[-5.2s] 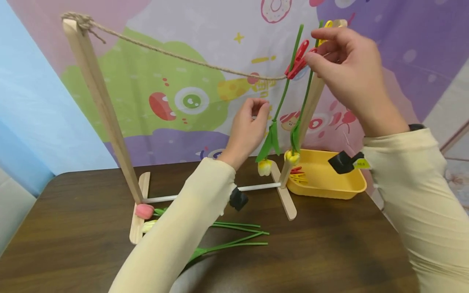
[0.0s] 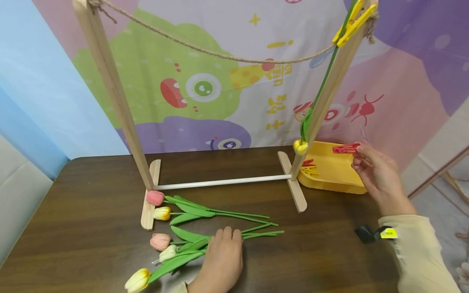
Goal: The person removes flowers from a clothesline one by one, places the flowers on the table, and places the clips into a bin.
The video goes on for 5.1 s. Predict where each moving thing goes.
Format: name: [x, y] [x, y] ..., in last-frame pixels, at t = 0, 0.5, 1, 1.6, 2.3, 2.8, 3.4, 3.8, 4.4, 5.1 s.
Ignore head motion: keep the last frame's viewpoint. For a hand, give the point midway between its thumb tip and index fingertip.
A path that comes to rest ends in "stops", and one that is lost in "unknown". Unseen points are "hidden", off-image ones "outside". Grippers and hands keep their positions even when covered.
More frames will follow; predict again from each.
red clothespin: [347, 149] [345, 154] [343, 158] [334, 157] [320, 154] [315, 154] [311, 157] stops
pale yellow tulip: [199, 253] [203, 255] [203, 259] [203, 261] [207, 263] stops
left hand: [237, 236] [239, 239] [237, 246] [237, 248] [237, 250] stops

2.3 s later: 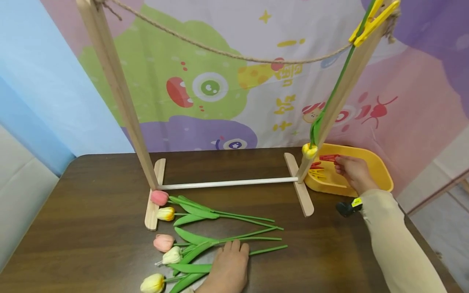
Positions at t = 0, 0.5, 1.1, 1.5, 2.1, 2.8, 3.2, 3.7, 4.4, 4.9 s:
red clothespin: [329, 158] [324, 158] [320, 160] stops
left hand: [241, 253] [242, 253] [241, 253] [243, 256] [243, 259] [244, 256] [243, 249] [246, 237] [248, 194] [267, 170]
right hand: [326, 157] [320, 156] [315, 159] [313, 159] [314, 160] [316, 158] [320, 153] [322, 154] [324, 156] [326, 140]

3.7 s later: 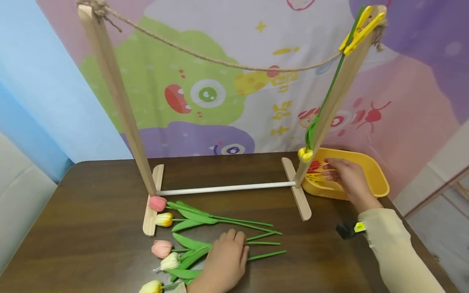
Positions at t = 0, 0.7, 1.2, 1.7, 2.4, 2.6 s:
left hand: [244, 241] [245, 198] [264, 174] [284, 144] [308, 113] [311, 108]
right hand: [318, 158] [320, 160] [321, 144] [324, 131] [346, 89] [362, 62]

